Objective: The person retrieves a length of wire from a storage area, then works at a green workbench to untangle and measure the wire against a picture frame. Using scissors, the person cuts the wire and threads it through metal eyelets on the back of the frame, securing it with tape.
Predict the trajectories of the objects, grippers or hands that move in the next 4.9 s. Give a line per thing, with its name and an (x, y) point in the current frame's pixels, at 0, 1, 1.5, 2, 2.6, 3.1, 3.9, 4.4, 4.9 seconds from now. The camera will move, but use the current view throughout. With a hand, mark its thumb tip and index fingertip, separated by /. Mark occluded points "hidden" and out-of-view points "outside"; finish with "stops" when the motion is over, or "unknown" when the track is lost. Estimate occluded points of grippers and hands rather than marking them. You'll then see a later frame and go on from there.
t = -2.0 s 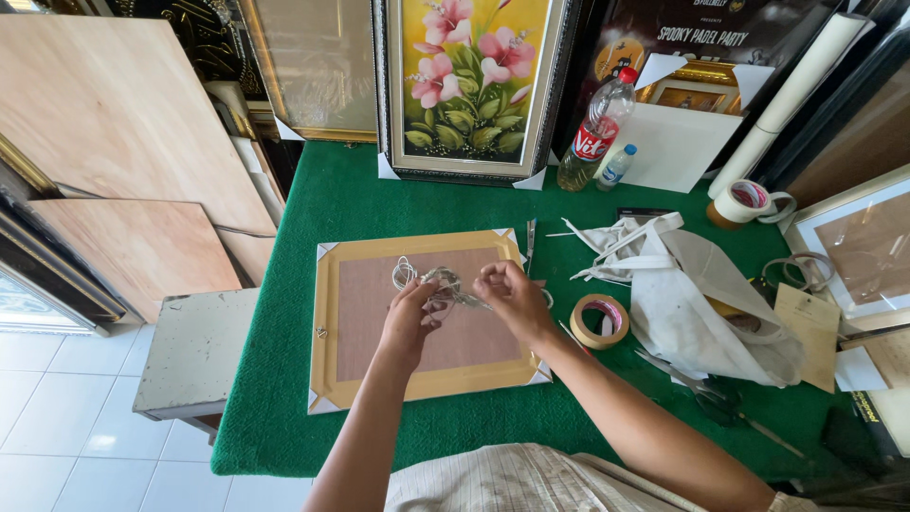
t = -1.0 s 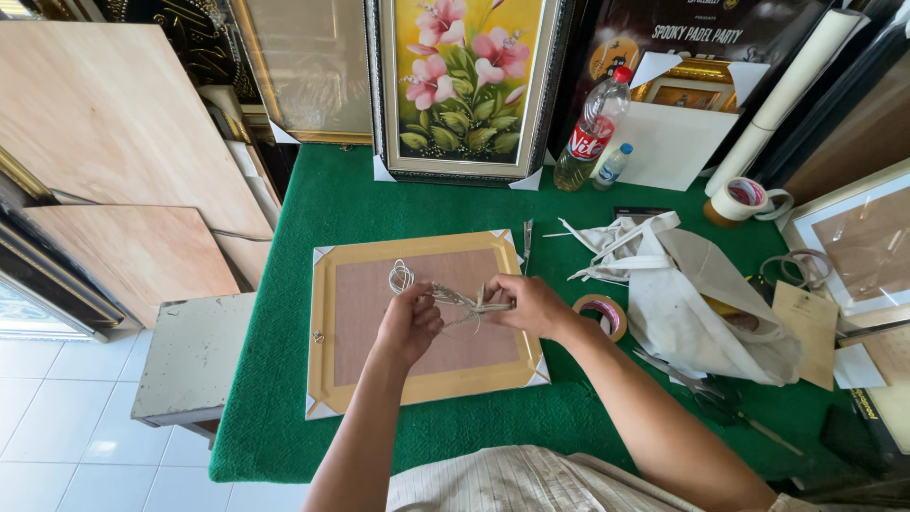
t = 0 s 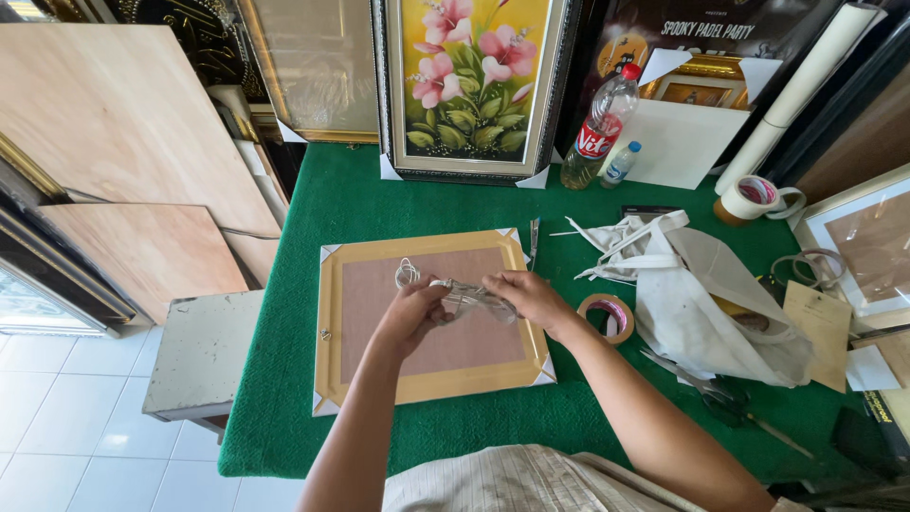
bundle of white wire: (464, 294) (461, 296) (470, 295) (465, 289) (453, 302) (465, 304) (481, 302) (479, 310) (488, 309)
left hand: (450, 288)/(446, 292) (489, 312)/(480, 319) (465, 291)/(457, 308) (446, 299)/(444, 279) (428, 319)/(422, 304) (427, 286)/(424, 291) (487, 315)/(469, 301) (450, 324)/(451, 316) (477, 333)/(482, 310)
right hand: (484, 279)/(497, 301) (485, 296)/(496, 303) (487, 284)/(497, 303) (519, 292)/(518, 270) (471, 276)/(469, 296) (491, 269)/(490, 281) (485, 276)/(481, 277) (506, 278)/(496, 280) (498, 280)/(484, 270)

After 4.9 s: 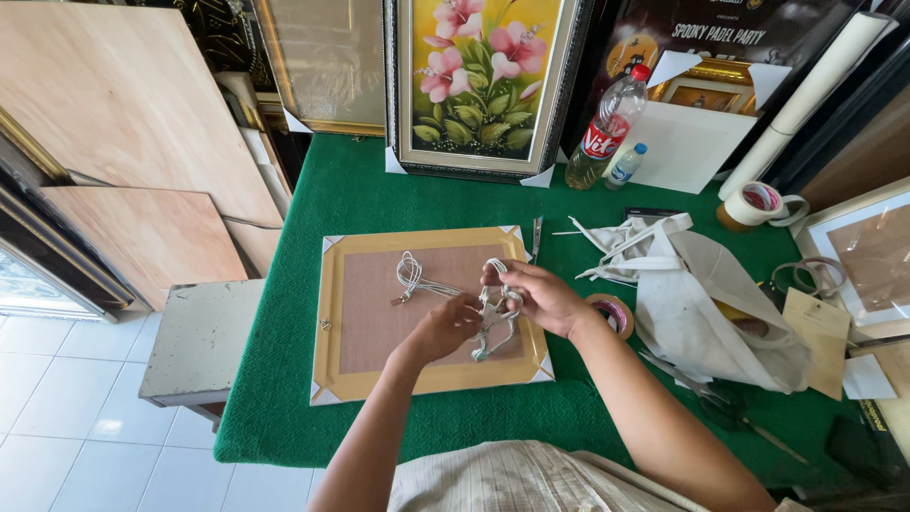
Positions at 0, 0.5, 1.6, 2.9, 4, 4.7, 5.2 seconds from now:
bundle of white wire: (488, 306) (473, 301) (460, 294) (476, 295) (486, 293) stops
left hand: (475, 329)/(481, 307) (455, 318)/(451, 303) (474, 320)/(458, 306) (371, 304)/(371, 295) (487, 297)/(492, 286) (479, 297)/(478, 284) (479, 294)/(475, 272)
right hand: (498, 276)/(485, 266) (499, 289)/(499, 270) (483, 309)/(490, 315) (587, 279)/(606, 254) (509, 287)/(501, 297) (483, 297)/(486, 287) (488, 295)/(508, 286)

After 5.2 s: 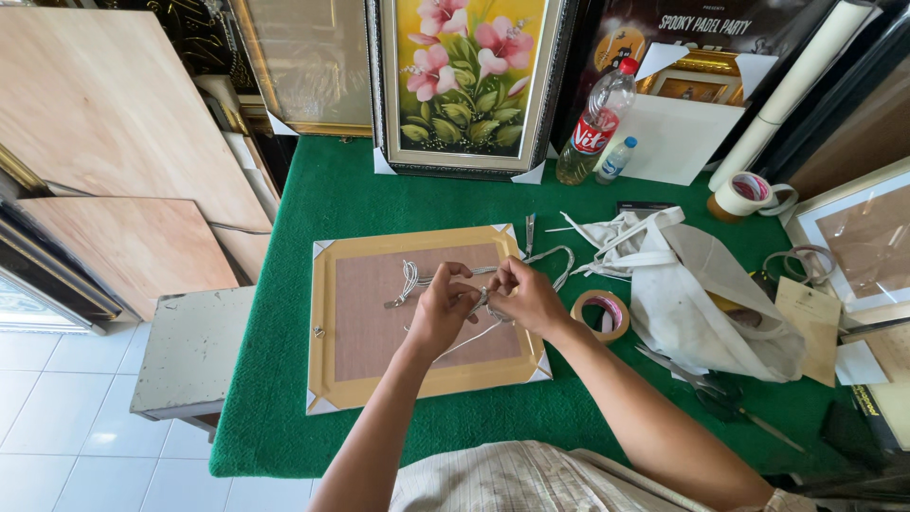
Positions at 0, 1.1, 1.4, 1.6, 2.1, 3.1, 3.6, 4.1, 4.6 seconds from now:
left hand: (473, 297)/(468, 275) (474, 297)/(466, 278) (480, 305)/(476, 296) (481, 309)/(482, 306) (482, 323)/(480, 315) (477, 295)/(474, 290) (488, 298)/(483, 292) (484, 292)/(484, 285) (478, 284)/(474, 277)
right hand: (482, 298)/(502, 288) (481, 298)/(505, 283) (489, 304)/(507, 292) (488, 306)/(508, 290) (485, 317)/(509, 304) (480, 290)/(501, 270) (482, 295)/(502, 279) (487, 281)/(514, 268) (490, 286)/(481, 283)

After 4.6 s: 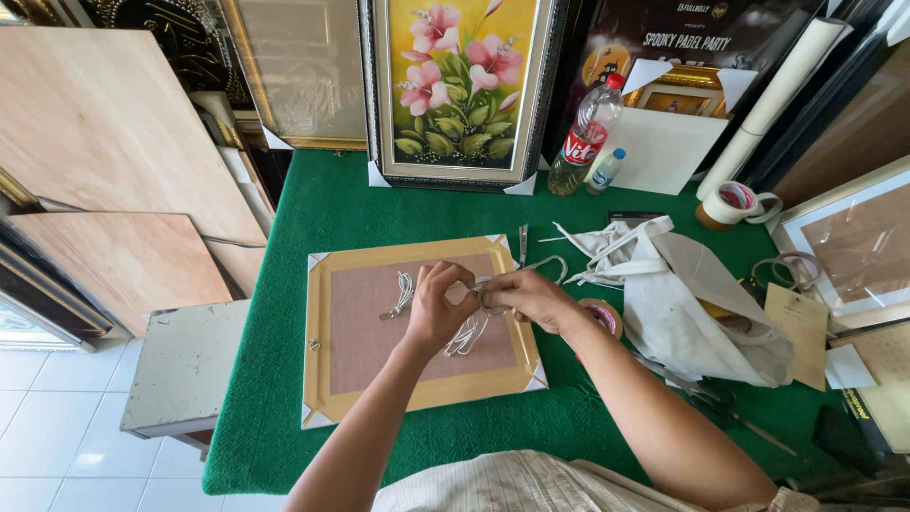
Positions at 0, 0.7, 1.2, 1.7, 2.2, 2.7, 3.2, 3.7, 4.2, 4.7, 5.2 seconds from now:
bundle of white wire: (478, 302) (478, 295) (446, 304) (452, 307) (434, 313) (432, 320) (439, 318) (454, 318) (466, 321) (475, 322) (474, 325)
left hand: (474, 297)/(470, 291) (464, 304)/(463, 305) (326, 305)/(358, 318) (385, 316)/(381, 310) (403, 321)/(416, 301) (327, 332)/(352, 312) (410, 313)/(439, 299) (371, 309)/(398, 289) (404, 304)/(444, 291) (424, 298)/(450, 293) (438, 309)/(455, 298)
right hand: (486, 300)/(477, 297) (501, 295)/(505, 299) (570, 282)/(565, 285) (607, 268)/(623, 272) (424, 352)/(422, 300) (545, 302)/(546, 311) (441, 322)/(445, 327) (580, 260)/(581, 246) (574, 253)/(577, 251) (479, 281)/(482, 301) (491, 304)/(468, 289)

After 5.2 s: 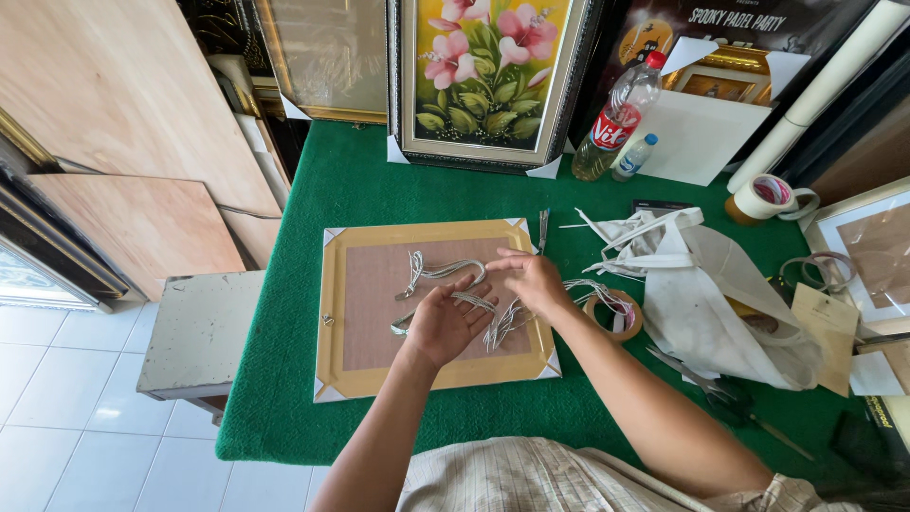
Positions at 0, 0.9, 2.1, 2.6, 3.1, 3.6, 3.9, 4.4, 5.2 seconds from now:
bundle of white wire: (491, 303) (464, 295) (489, 296) (492, 294) (514, 287) (505, 291) (507, 285) (526, 287) (535, 293)
left hand: (455, 286)/(472, 275) (455, 280)/(476, 280) (454, 241)/(468, 253) (433, 223)/(444, 228) (381, 248)/(388, 244) (438, 235)/(444, 213) (273, 239)/(279, 230) (282, 254)/(316, 276) (305, 243)/(329, 242)
right hand: (509, 283)/(486, 266) (464, 304)/(469, 296) (543, 181)/(547, 184) (489, 239)/(506, 227) (543, 248)/(550, 258) (474, 263)/(467, 274) (552, 250)/(560, 257) (612, 244)/(617, 248) (602, 254)/(592, 247)

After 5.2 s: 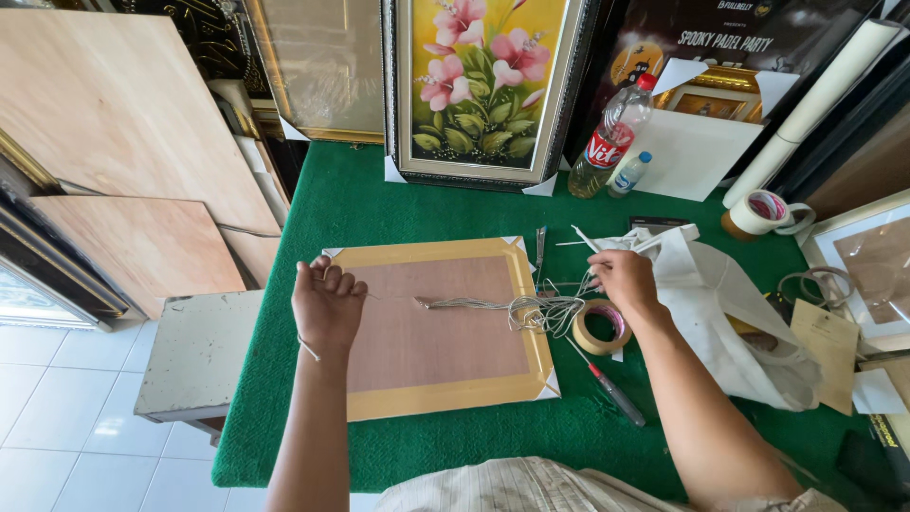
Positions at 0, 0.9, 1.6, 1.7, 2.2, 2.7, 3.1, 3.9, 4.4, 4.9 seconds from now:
bundle of white wire: (529, 309) (529, 307) (503, 305) (503, 304) (503, 301) (493, 304) stops
left hand: (302, 263)/(325, 261) (218, 298)/(232, 277) (443, 312)/(439, 299) (484, 310)/(474, 296) (466, 294)/(472, 299) (470, 292)/(473, 290) (464, 287)/(467, 287) (479, 285)/(479, 298) (487, 285)/(484, 300) (470, 275)/(458, 300)
right hand: (595, 268)/(585, 262) (561, 300)/(568, 280) (499, 287)/(494, 284) (497, 287)/(489, 287) (511, 280)/(506, 284) (478, 284)/(477, 280) (493, 288)/(491, 292) (514, 266)/(516, 267) (494, 270)/(500, 282) (500, 264)/(502, 289)

